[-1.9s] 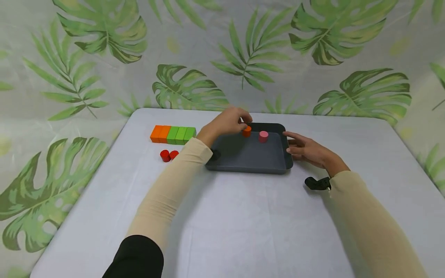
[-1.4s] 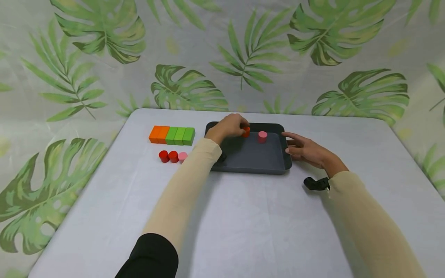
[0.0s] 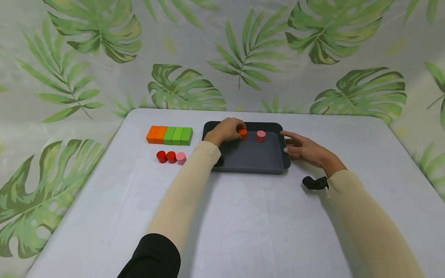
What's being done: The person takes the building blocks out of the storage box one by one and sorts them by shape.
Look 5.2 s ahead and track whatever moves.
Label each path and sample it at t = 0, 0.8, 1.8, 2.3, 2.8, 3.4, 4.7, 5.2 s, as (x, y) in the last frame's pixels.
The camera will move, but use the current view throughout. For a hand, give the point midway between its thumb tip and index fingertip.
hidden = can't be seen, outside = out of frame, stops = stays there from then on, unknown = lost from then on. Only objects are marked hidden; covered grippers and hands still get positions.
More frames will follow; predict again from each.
orange cylinder block: (243, 134) (243, 122) (190, 141) (151, 143) (148, 150) (152, 155) stops
left hand: (246, 134) (247, 124) (195, 141) (157, 142) (154, 150) (157, 154) (187, 121) (229, 108)

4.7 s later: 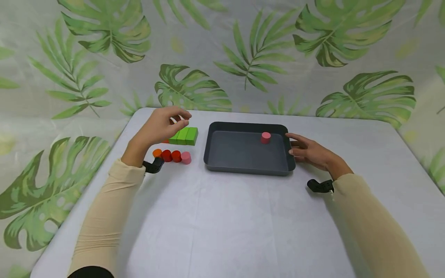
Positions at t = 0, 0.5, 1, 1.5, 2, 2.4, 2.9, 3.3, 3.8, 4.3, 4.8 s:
pink cylinder block: (266, 137) (266, 137) (266, 137) (266, 137) (266, 138) (264, 138) (267, 126) (239, 127) (201, 129) (162, 139) (142, 147)
left hand: (193, 120) (235, 109) (256, 122) (269, 131) (270, 138) (269, 137) (272, 128) (244, 128) (206, 129) (169, 139) (149, 146)

